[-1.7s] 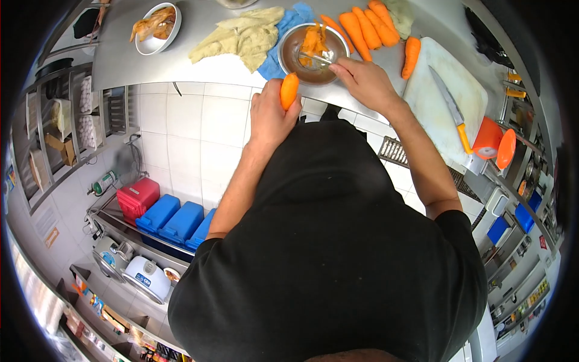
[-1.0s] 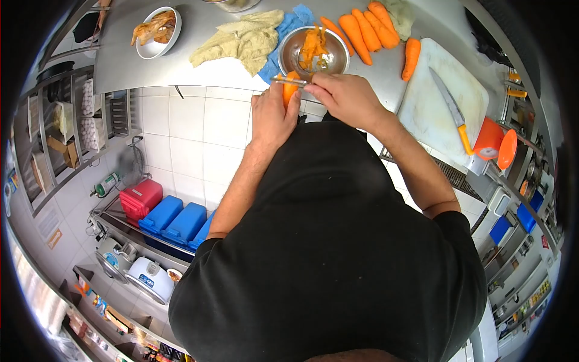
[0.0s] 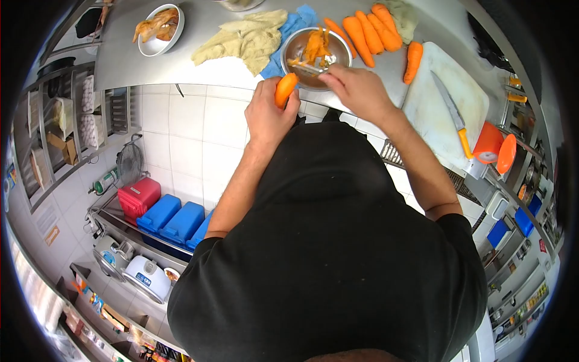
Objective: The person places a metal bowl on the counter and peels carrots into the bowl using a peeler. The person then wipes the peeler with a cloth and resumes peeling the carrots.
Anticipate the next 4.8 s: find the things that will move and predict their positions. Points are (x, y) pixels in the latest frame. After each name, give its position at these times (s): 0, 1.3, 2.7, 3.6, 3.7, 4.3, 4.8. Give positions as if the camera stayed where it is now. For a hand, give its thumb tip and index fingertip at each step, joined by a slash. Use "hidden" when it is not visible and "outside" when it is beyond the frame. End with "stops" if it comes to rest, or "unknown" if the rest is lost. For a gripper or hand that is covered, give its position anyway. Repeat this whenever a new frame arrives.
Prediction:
orange carrot: (285, 90) (285, 85) (289, 71) (311, 63) (309, 62) (305, 64) (296, 57)
black-handled metal peeler: (320, 72) (321, 72) (335, 80) (339, 81) (338, 81) (343, 75) (339, 60)
left hand: (295, 92)/(281, 83) (287, 83)/(283, 71) (301, 79)/(290, 71) (322, 70)/(309, 58) (318, 69)/(306, 56) (307, 71)/(299, 57) (283, 39)/(295, 43)
right hand: (322, 79)/(332, 80) (323, 75)/(331, 82) (339, 84)/(345, 89) (341, 89)/(350, 86) (340, 90)/(348, 86) (344, 83)/(355, 82) (318, 80)/(329, 65)

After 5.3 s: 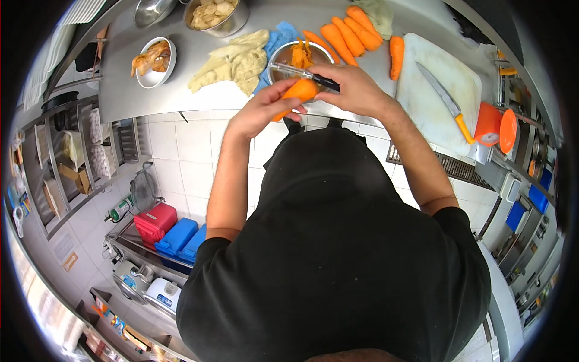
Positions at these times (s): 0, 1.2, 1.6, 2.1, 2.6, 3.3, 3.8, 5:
black-handled metal peeler: (311, 76) (317, 84) (307, 93) (307, 93) (310, 92) (314, 84) (302, 96) (300, 94)
left hand: (297, 97)/(306, 87) (301, 105)/(294, 94) (306, 101)/(293, 92) (304, 103)/(296, 97) (305, 103)/(298, 100) (303, 103)/(290, 97) (306, 107)/(299, 102) (301, 104)/(287, 94)
right hand: (318, 97)/(308, 71) (315, 89)/(328, 89) (307, 99)/(320, 99) (306, 100)/(321, 100) (311, 96)/(324, 95) (315, 90)/(326, 92) (308, 97)/(319, 99) (301, 100)/(314, 99)

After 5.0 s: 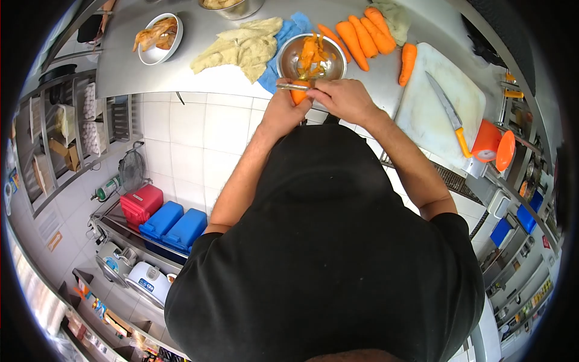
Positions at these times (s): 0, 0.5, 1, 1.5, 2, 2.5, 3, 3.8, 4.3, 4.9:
black-handled metal peeler: (309, 88) (318, 81) (328, 72) (323, 74) (318, 72) (315, 78) (309, 83) (307, 80) (314, 76) (302, 86)
left hand: (309, 98)/(295, 86) (303, 96)/(290, 86) (309, 96)/(294, 89) (307, 98)/(294, 90) (310, 92)/(293, 84) (311, 95)/(303, 90) (311, 95)/(308, 91) (306, 94)/(294, 82) (307, 91)/(288, 86) (304, 96)/(288, 87)
right hand: (311, 93)/(323, 94) (316, 86)/(330, 87) (325, 76)/(336, 79) (323, 79)/(332, 81) (320, 77)/(333, 78) (318, 83)/(330, 85) (310, 90)/(323, 89) (307, 86)/(320, 88) (313, 80)/(324, 84) (302, 91)/(317, 94)

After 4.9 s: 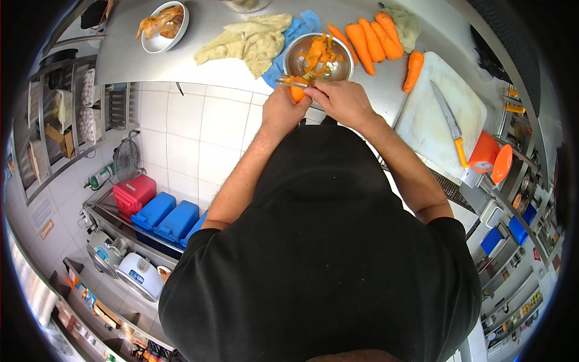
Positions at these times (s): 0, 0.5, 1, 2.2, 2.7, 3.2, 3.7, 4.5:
orange carrot: (298, 91) (294, 90) (270, 80) (303, 58) (440, 112) stops
black-handled metal peeler: (308, 86) (329, 76) (336, 85) (355, 99) (373, 85) (406, 110) (398, 93) (353, 54)
left hand: (309, 96)/(294, 85) (304, 97)/(286, 88) (284, 83)/(267, 75) (323, 60)/(312, 43) (442, 116)/(450, 116) (427, 33)/(426, 25) (376, 68)/(381, 62) (340, 41)/(334, 23)
right hand: (308, 91)/(322, 94) (322, 80)/(329, 84) (337, 84)/(336, 102) (352, 93)/(349, 112) (379, 118)/(383, 126) (407, 116)/(398, 125) (403, 90)/(400, 114) (360, 54)/(362, 81)

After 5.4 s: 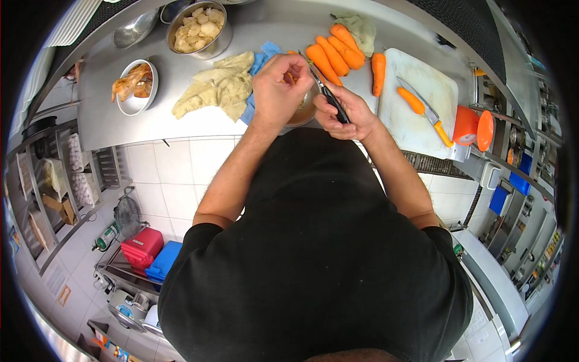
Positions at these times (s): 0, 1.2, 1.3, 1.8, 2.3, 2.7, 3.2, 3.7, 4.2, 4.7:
black-handled metal peeler: (324, 88) (327, 92) (326, 93) (326, 95) (326, 95) (330, 93) (328, 97) (321, 96) (344, 94) (336, 93)
blue cloth: (260, 65) (260, 65) (260, 65) (260, 65) (260, 65) (260, 65) (260, 65) (260, 65) (259, 81) (255, 84)
yellow cloth: (217, 88) (217, 88) (217, 88) (217, 88) (217, 88) (217, 88) (217, 88) (216, 87) (203, 89) (203, 89)
left hand: (305, 69)/(302, 63) (294, 90)/(290, 81) (302, 87)/(298, 75) (308, 83)/(305, 76) (306, 86)/(303, 81) (292, 100)/(290, 94) (279, 96)/(273, 88) (225, 79)/(211, 74) (262, 69)/(265, 55) (252, 56)/(251, 48)
right hand: (329, 82)/(336, 112) (326, 97)/(333, 109) (326, 97)/(334, 110) (326, 98)/(333, 113) (326, 97)/(332, 114) (331, 96)/(339, 112) (330, 102)/(341, 112) (322, 98)/(331, 109) (347, 96)/(351, 114) (338, 95)/(339, 109)

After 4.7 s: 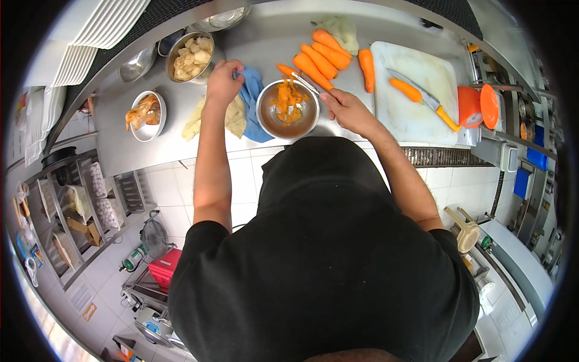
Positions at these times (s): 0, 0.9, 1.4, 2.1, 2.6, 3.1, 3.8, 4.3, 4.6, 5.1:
black-handled metal peeler: (320, 94) (240, 104) (237, 108) (244, 102) (244, 110) stops
blue cloth: (251, 100) (227, 107) (223, 107) (222, 115) (228, 112) (228, 110) (223, 112) stops
left hand: (242, 75)/(240, 68) (230, 106)/(227, 97) (220, 104)/(219, 96) (209, 109)/(218, 97) (232, 107)/(224, 95) (222, 101)/(222, 96) (215, 104)/(216, 97) (208, 106)/(212, 97) (220, 106)/(225, 97) (233, 108)/(227, 95)
right hand: (322, 95)/(328, 109) (237, 110)/(245, 117) (242, 112)/(247, 120) (252, 107)/(257, 107) (247, 115)/(255, 113) (249, 114)/(258, 112) (253, 113)/(256, 118) stops

